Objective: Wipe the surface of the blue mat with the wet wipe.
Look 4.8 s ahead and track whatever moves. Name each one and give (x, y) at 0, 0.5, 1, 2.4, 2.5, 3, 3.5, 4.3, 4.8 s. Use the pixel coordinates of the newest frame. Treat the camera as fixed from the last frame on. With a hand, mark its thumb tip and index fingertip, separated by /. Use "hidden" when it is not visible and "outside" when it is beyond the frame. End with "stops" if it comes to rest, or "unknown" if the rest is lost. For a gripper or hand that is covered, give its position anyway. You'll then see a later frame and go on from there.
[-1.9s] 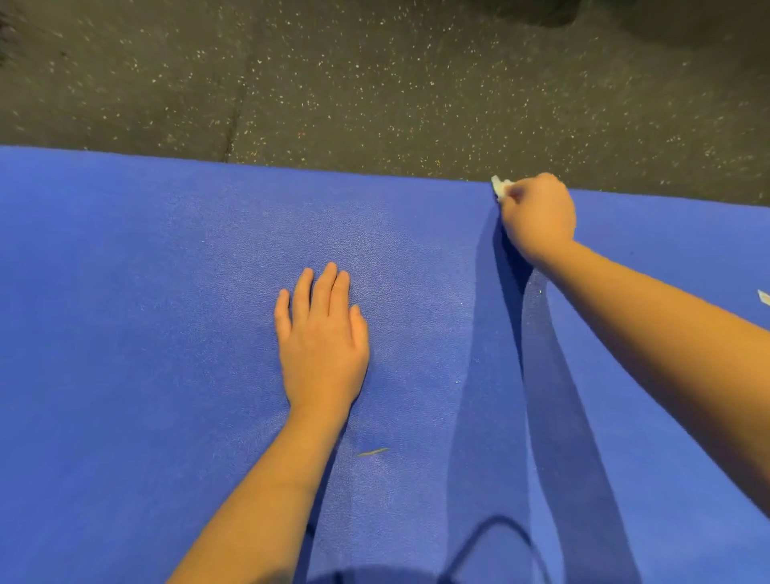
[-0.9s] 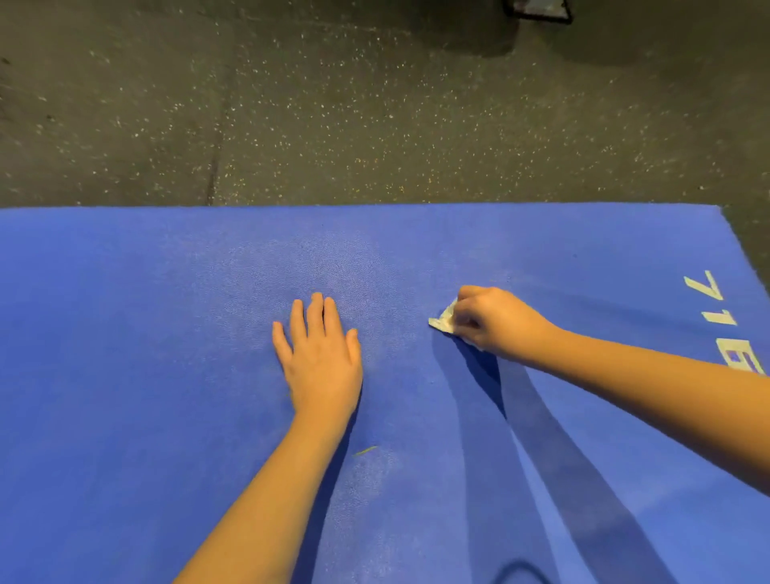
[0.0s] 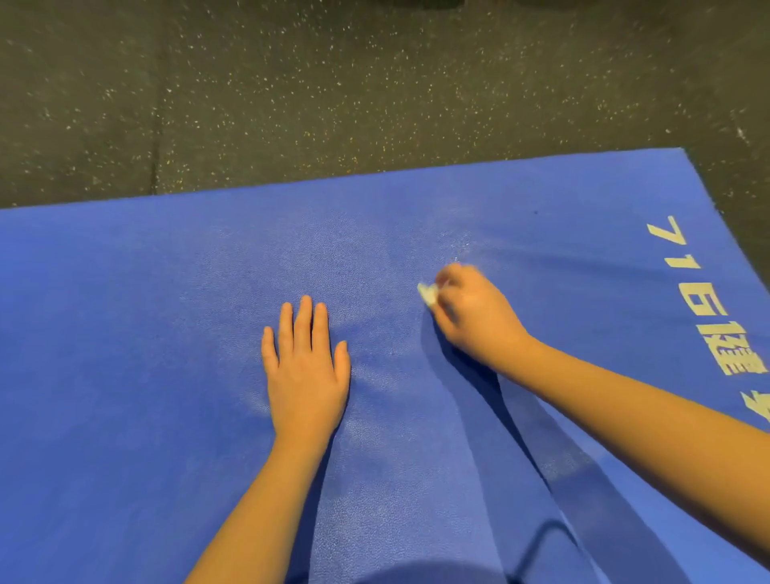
white wet wipe: (428, 294) (442, 354) (482, 333) outside (540, 521) outside outside (568, 463) (522, 439)
left hand: (336, 341)/(311, 310) (365, 359)/(336, 327) (365, 359)/(336, 327) (445, 490)/(415, 431) (441, 487)/(414, 432) (446, 524)/(423, 466) (445, 523)/(423, 465) (448, 527)/(427, 467) (458, 526)/(428, 464)
right hand: (425, 291)/(452, 312) (450, 357)/(462, 361) (489, 341)/(494, 342) outside (542, 520)/(557, 546) outside outside (581, 469)/(582, 479) (526, 444)/(538, 451)

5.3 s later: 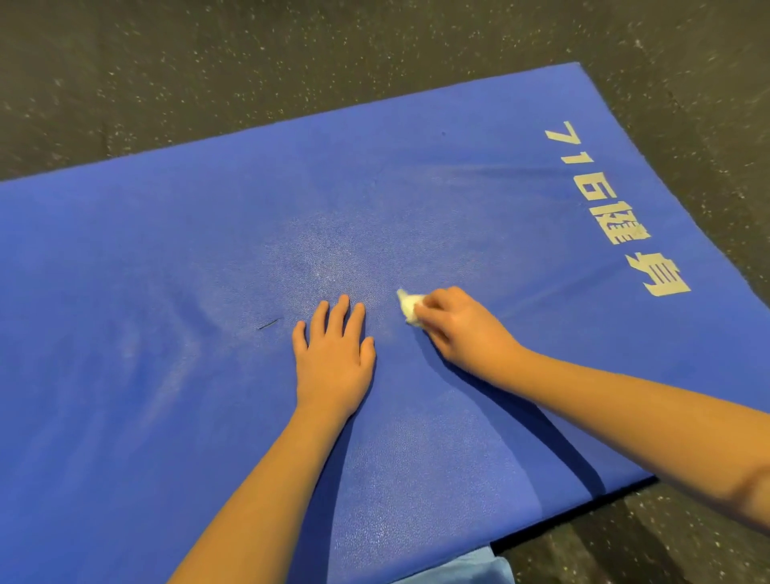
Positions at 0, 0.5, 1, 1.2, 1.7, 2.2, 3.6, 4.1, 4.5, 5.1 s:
white wet wipe: (410, 306) (406, 282) (408, 238) (386, 231) (376, 202) (380, 148) (398, 96) (396, 131) (421, 130) (424, 167)
left hand: (368, 335)/(357, 306) (363, 321)/(353, 307) (360, 296)/(346, 270) (357, 289)/(345, 269) (347, 252)/(328, 231) (340, 217)/(320, 199) (337, 217)/(318, 199) (337, 216)/(317, 198) (337, 217)/(317, 198) (354, 238)/(336, 219)
right hand: (429, 325)/(435, 325) (421, 304)/(432, 298) (428, 262)/(433, 258) (407, 256)/(410, 252) (391, 213)/(404, 216) (390, 150)/(398, 159) (384, 116)/(394, 93) (393, 164)/(396, 145) (413, 164)/(419, 140) (424, 199)/(423, 184)

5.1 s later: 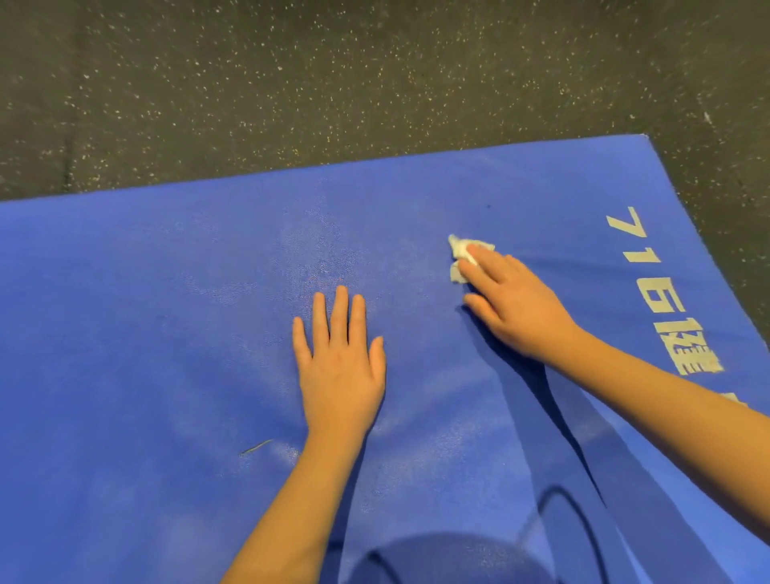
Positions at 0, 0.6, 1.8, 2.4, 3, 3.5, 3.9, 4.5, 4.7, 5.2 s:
white wet wipe: (466, 254) (459, 305) (458, 476) (513, 514) outside outside outside (549, 547) (567, 456) (507, 435)
left hand: (373, 336)/(351, 301) (372, 335)/(351, 301) (418, 504)/(396, 440) (439, 563)/(403, 489) (438, 560)/(404, 488) (439, 562)/(404, 488) outside/(406, 490) outside/(408, 489) outside/(410, 489) (445, 492)/(406, 415)
right hand: (464, 295)/(460, 270) (455, 358)/(455, 321) (470, 525)/(444, 474) (507, 565)/(484, 518) outside outside outside outside/(519, 519) (557, 513)/(533, 441) (509, 498)/(490, 414)

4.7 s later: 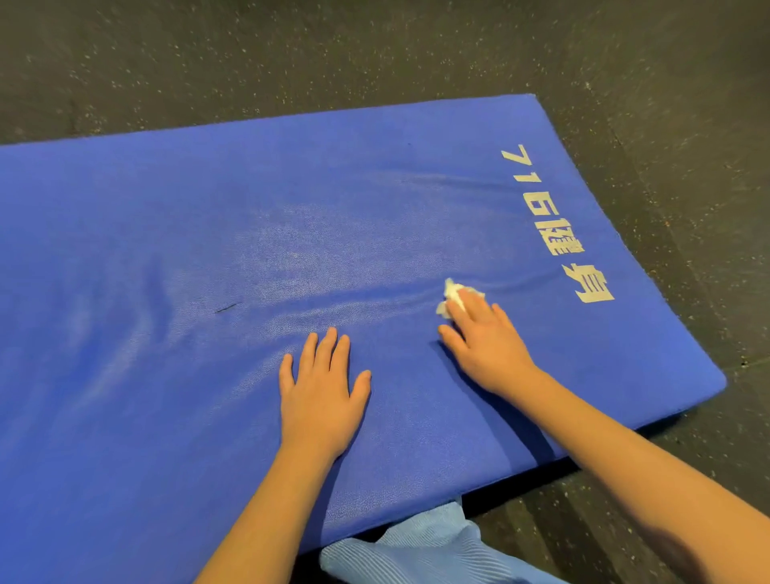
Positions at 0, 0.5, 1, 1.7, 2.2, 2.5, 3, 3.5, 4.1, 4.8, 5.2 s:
white wet wipe: (456, 296) (415, 288) (434, 240) (415, 223) (399, 245) (422, 213) (388, 219) (391, 183) (358, 161) (365, 110) (374, 119)
left hand: (367, 373)/(345, 332) (366, 319)/(344, 288) (367, 319)/(344, 293) (352, 289)/(333, 268) (352, 284)/(332, 266) (341, 260)/(322, 238) (338, 255)/(319, 239) (336, 236)/(317, 220) (326, 210)/(307, 192) stops
right hand: (443, 325)/(439, 299) (414, 324)/(406, 281) (424, 264)/(428, 236) (408, 247)/(411, 219) (396, 278)/(394, 248) (409, 236)/(414, 213) (389, 252)/(382, 223) (393, 207)/(390, 177) (355, 192)/(356, 161) (349, 129)/(360, 105) (365, 142)/(372, 116)

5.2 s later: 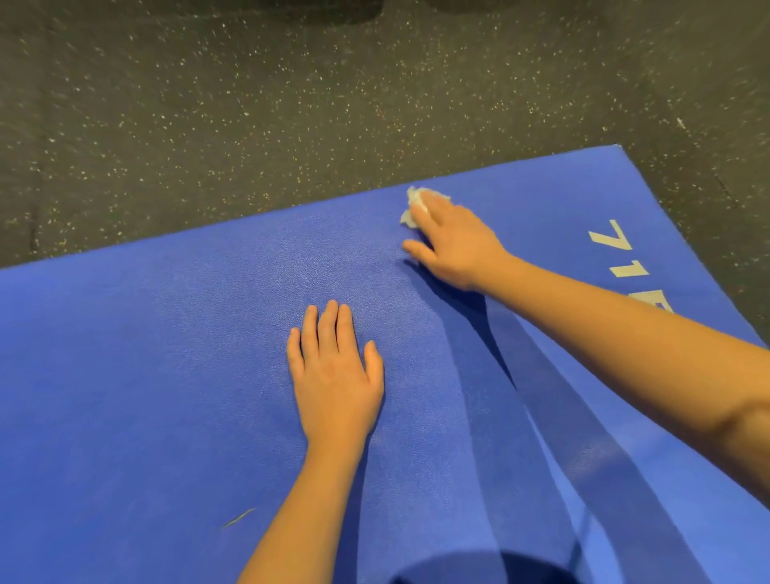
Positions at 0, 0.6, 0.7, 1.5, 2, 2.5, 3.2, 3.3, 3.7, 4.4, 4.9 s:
white wet wipe: (419, 205) (459, 222) (438, 253) (514, 267) (476, 348) (535, 382) (583, 464) (572, 491) (583, 565) outside outside
left hand: (362, 341)/(335, 312) (361, 341)/(334, 312) (361, 339)/(334, 310) (390, 385)/(361, 349) (393, 385)/(365, 350) (442, 442)/(406, 402) (477, 479)/(444, 429) (495, 498)/(457, 441) (514, 529)/(459, 458) (537, 526)/(492, 460) (538, 530)/(490, 463)
right hand: (408, 237)/(414, 197) (438, 253)/(449, 217) (441, 292)/(431, 249) (508, 298)/(502, 263) (482, 396)/(462, 339) (532, 420)/(518, 364) (602, 523)/(554, 431) (582, 562)/(539, 462) outside/(548, 541) outside outside

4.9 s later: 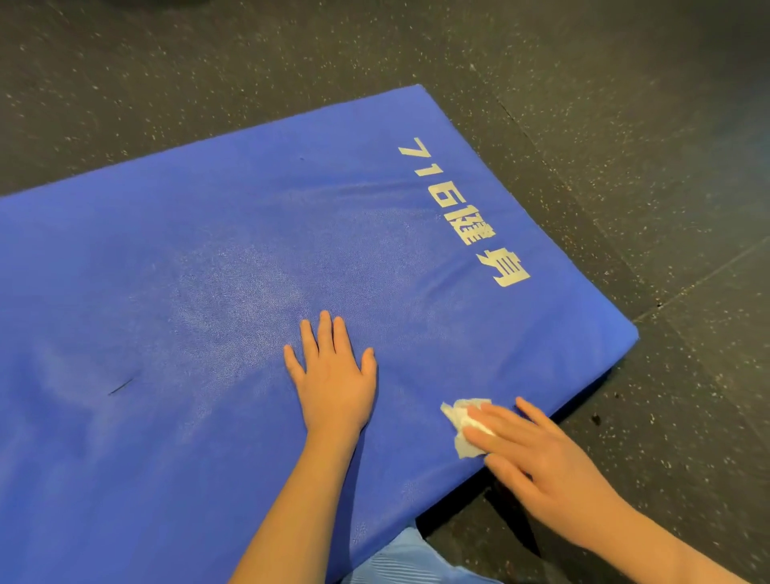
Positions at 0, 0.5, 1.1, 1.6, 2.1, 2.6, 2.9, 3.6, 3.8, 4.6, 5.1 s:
white wet wipe: (467, 423) (494, 329) (432, 287) (426, 237) (377, 226) (368, 180) (349, 165) (318, 113) (354, 109) (381, 198) (386, 271)
left hand: (364, 343)/(332, 313) (365, 344)/(333, 311) (369, 348)/(338, 320) (344, 301)/(324, 275) (344, 294)/(324, 278) (315, 239)/(297, 221) (314, 240)/(296, 223) (315, 240)/(296, 223) (314, 241)/(296, 223) (325, 256)/(308, 244) (328, 292)/(317, 275)
right hand: (487, 449)/(456, 419) (486, 356)/(483, 327) (431, 317)/(425, 280) (407, 266)/(418, 234) (379, 263)/(371, 230) (376, 203)/(367, 180) (352, 195)/(346, 166) (307, 138)/(314, 113) (343, 132)/(347, 109) (373, 229)/(374, 198) (393, 301)/(380, 271)

